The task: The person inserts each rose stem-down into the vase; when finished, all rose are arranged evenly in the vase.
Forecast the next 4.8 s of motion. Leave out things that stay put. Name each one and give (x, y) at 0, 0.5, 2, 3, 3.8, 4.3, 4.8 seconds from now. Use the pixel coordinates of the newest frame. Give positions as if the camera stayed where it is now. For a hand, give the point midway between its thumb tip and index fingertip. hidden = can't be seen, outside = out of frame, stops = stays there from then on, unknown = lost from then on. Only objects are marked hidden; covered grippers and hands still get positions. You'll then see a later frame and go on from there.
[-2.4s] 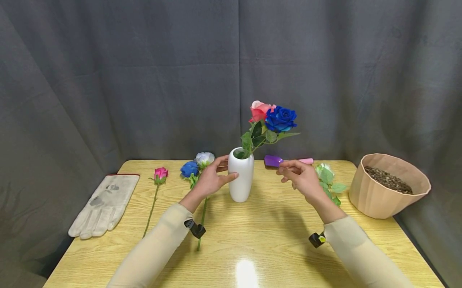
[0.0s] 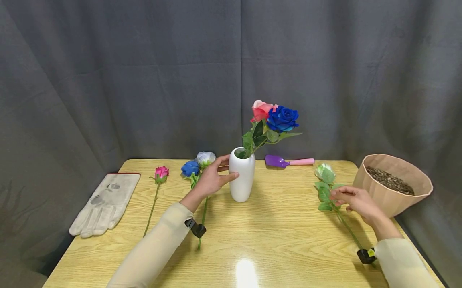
pale green rose: (330, 198) (330, 198) (333, 199) (331, 184) (328, 168) (324, 161) (328, 155)
right hand: (327, 191) (331, 201) (332, 212) (324, 197) (317, 184) (313, 175) (310, 169)

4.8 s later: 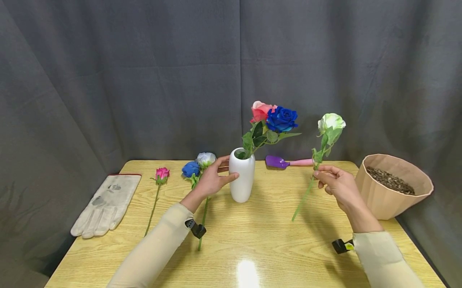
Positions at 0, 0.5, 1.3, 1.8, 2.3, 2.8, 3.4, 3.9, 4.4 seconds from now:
pale green rose: (322, 154) (322, 149) (330, 143) (332, 139) (335, 136) (338, 134) (334, 133) (320, 132) (305, 132)
right hand: (310, 169) (306, 165) (306, 156) (306, 150) (306, 146) (306, 143) (300, 141) (287, 142) (274, 147)

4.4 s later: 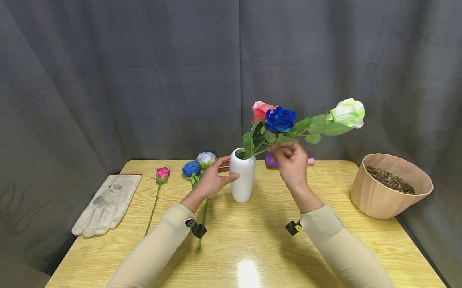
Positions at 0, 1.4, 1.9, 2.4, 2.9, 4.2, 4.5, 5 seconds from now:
pale green rose: (305, 131) (289, 137) (292, 137) (286, 139) (282, 137) stops
right hand: (274, 147) (255, 155) (258, 152) (254, 155) (254, 154) (254, 164) (252, 163) (251, 162)

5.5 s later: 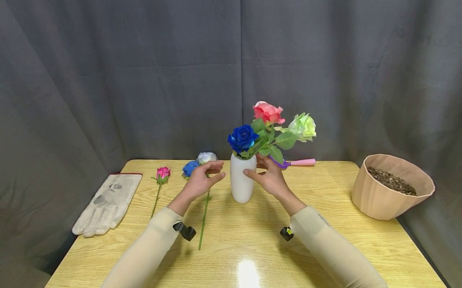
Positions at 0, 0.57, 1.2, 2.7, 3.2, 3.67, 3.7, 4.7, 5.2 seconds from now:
left hand: (226, 167) (221, 173) (213, 179) (212, 192) (212, 195) (211, 194) (211, 194) (210, 192) (209, 189)

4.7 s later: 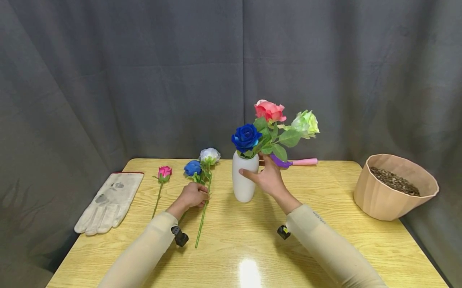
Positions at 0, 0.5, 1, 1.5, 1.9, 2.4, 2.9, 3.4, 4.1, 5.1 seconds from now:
lavender-white rose: (209, 186) (208, 183) (206, 175) (203, 159) (200, 150) (198, 142) (191, 133) (180, 124) (166, 117) (172, 116)
left hand: (212, 191) (210, 188) (208, 182) (207, 170) (206, 163) (206, 155) (203, 145) (196, 135) (190, 126) (200, 127)

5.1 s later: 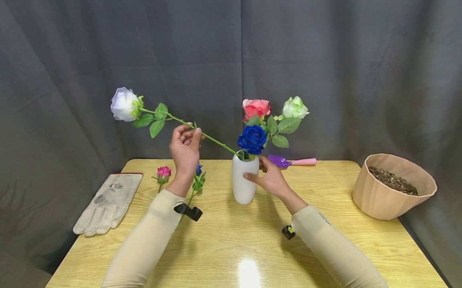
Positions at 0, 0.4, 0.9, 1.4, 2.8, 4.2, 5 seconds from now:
lavender-white rose: (171, 117) (182, 122) (194, 124) (204, 125) (221, 135) (226, 138) (226, 138)
left hand: (199, 127) (213, 133) (224, 138) (230, 142) (238, 154) (229, 162) (212, 173)

